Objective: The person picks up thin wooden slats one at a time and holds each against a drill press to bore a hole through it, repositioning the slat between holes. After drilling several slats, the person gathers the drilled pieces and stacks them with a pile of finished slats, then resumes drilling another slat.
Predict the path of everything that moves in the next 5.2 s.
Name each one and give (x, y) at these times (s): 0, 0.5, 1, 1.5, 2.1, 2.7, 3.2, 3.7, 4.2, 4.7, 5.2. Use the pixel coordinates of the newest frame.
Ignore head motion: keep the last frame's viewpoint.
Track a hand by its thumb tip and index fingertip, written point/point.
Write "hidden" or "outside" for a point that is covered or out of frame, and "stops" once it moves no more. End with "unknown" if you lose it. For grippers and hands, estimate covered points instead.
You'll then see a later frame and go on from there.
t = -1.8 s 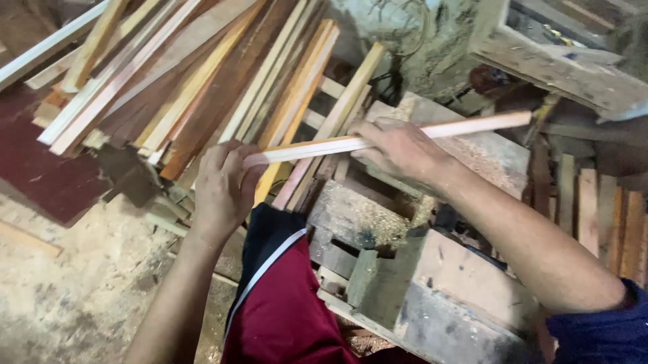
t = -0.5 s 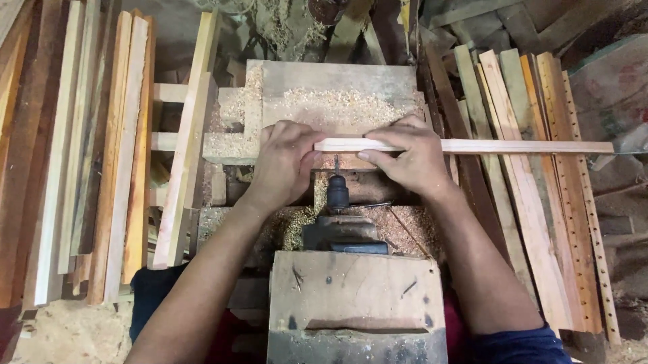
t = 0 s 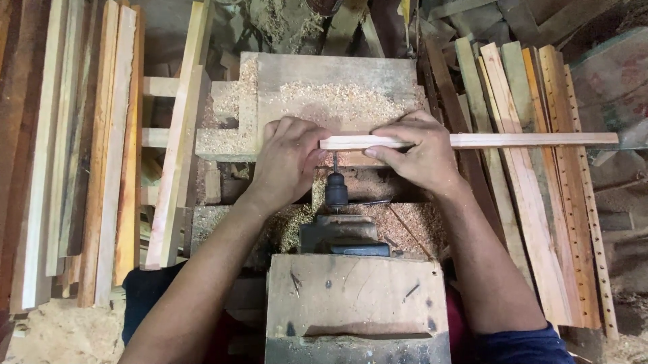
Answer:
pale pinkish wooden slat: (450, 141) (449, 140) (443, 142) (442, 142) (426, 140) (424, 144) (417, 139) (410, 136) (406, 138) (400, 136) (399, 142)
left hand: (324, 152)/(327, 139) (324, 151)/(327, 141) (325, 155)/(321, 137) (322, 154)/(320, 143) (300, 152)/(301, 136) (304, 154)/(308, 142) (319, 152)/(318, 138) (312, 144)/(311, 133) (303, 153)/(301, 138) (320, 145)/(315, 129) (319, 154)/(315, 137)

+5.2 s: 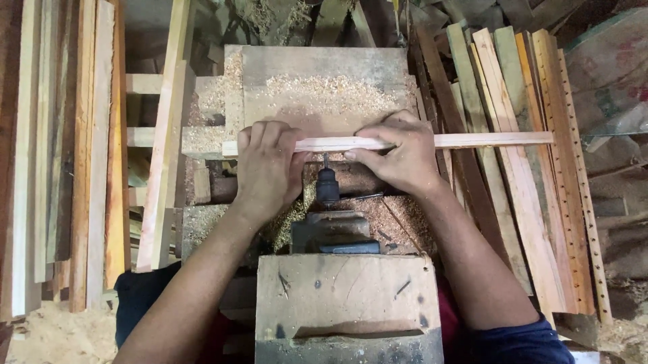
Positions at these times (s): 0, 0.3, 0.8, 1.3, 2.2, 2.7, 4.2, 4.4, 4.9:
pale pinkish wooden slat: (388, 143) (371, 132) (373, 139) (359, 140) (341, 140) (339, 146) (305, 141) (303, 142) (291, 139)
left hand: (306, 155)/(301, 139) (288, 150)/(283, 131) (289, 152)/(285, 138) (305, 153)/(300, 134) (285, 153)/(281, 136) (284, 159)/(282, 144) (305, 151)/(299, 133) stops
right hand: (348, 152)/(353, 135) (361, 146)/(368, 124) (364, 151)/(371, 133) (354, 151)/(361, 135) (364, 150)/(371, 131) (359, 152)/(366, 136) (357, 151)/(364, 133) (356, 148)/(363, 133) (360, 149)/(368, 131)

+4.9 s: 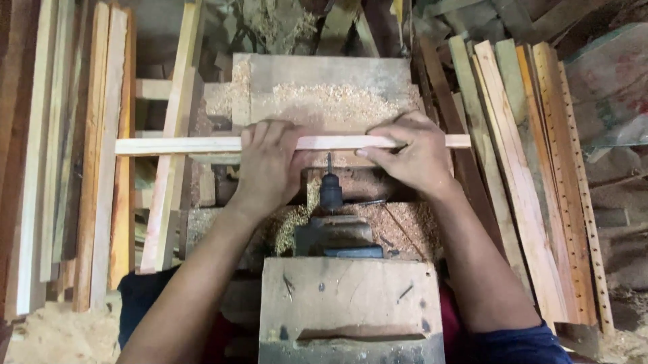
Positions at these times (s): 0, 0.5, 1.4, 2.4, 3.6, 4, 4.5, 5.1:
pale pinkish wooden slat: (294, 144) (288, 149) (271, 146) (252, 146) (236, 146) (221, 144) (219, 149) (203, 147)
right hand: (361, 154)/(369, 137) (353, 155)/(362, 140) (354, 153)/(362, 138) (355, 153)/(364, 136) (357, 155)/(365, 139) (359, 152)/(362, 136) (356, 153)/(359, 137) (352, 153)/(355, 140)

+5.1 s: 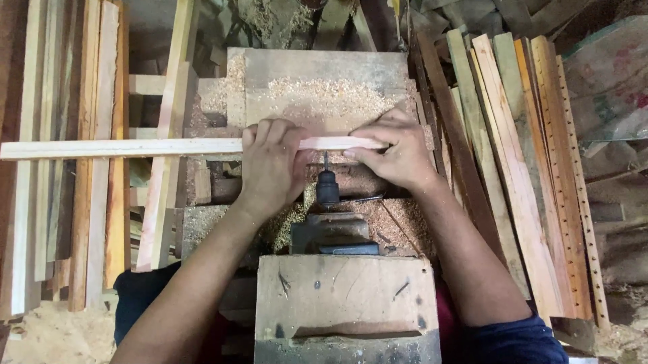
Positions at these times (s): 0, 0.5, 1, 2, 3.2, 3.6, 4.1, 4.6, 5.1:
pale pinkish wooden slat: (196, 147) (176, 142) (175, 150) (158, 146) (140, 147) (137, 153) (235, 137) (462, 139) (570, 162)
left hand: (310, 151)/(306, 140) (304, 155)/(306, 135) (310, 152)/(306, 142) (309, 152)/(305, 138) (309, 153)/(306, 140) (306, 151)/(307, 139) (296, 154)/(302, 138) (484, 169)/(483, 163) (568, 214)/(577, 199)
right hand: (349, 151)/(352, 138) (350, 149)/(349, 134) (348, 153)/(347, 140) (348, 150)/(346, 137) (343, 150)/(340, 136) (344, 150)/(339, 137) (377, 178)/(381, 141) (541, 264)/(554, 244) (575, 259)/(581, 249)

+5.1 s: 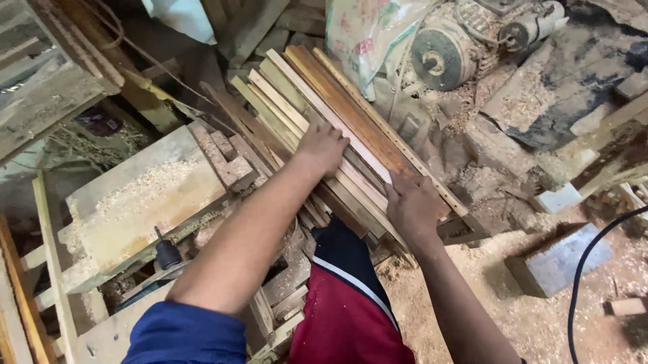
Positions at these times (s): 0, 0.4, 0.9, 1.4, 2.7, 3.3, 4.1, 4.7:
pale pinkish wooden slat: (336, 123) (304, 140) stops
pale yellowish wooden slat: outside outside outside outside (86, 231) (208, 174) (219, 168) (218, 169)
left hand: (341, 164)/(348, 147) (260, 175)/(257, 151) (43, 314)/(44, 318) outside outside (116, 242)/(111, 228) (143, 232)/(138, 219) (141, 233)/(134, 216)
right hand: (385, 186)/(390, 175) (338, 186)/(340, 165) (80, 274)/(38, 264) outside (57, 266)/(39, 254) (194, 198)/(181, 181) (167, 212)/(158, 197) (170, 211)/(161, 198)

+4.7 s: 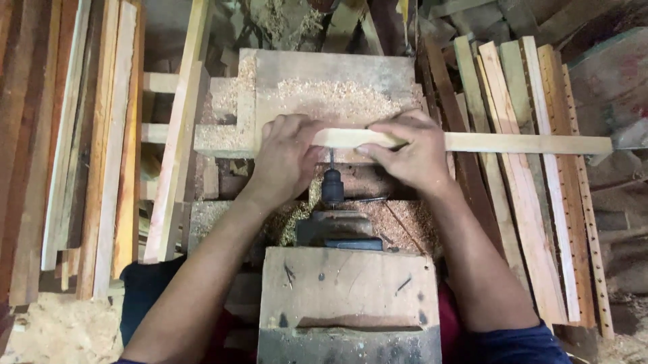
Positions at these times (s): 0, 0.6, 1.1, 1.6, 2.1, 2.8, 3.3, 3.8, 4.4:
pale yellowish wooden slat: (443, 142) (441, 143) (428, 139) (422, 137) (415, 135) (414, 142) (404, 138) (403, 142) (398, 143)
left hand: (320, 150)/(325, 129) (314, 153)/(314, 136) (298, 149)/(301, 131) (294, 148)/(297, 131) (311, 147)/(311, 126) (311, 154)/(308, 137) (290, 150)/(290, 131) (297, 154)/(303, 137) (312, 153)/(306, 132)
right hand: (364, 149)/(369, 131) (355, 151)/(362, 133) (373, 150)/(379, 129) (369, 149)/(379, 130) (363, 149)/(368, 129) (360, 152)/(366, 133) (376, 152)/(385, 131) (375, 155)/(383, 136) (361, 153)/(369, 134)

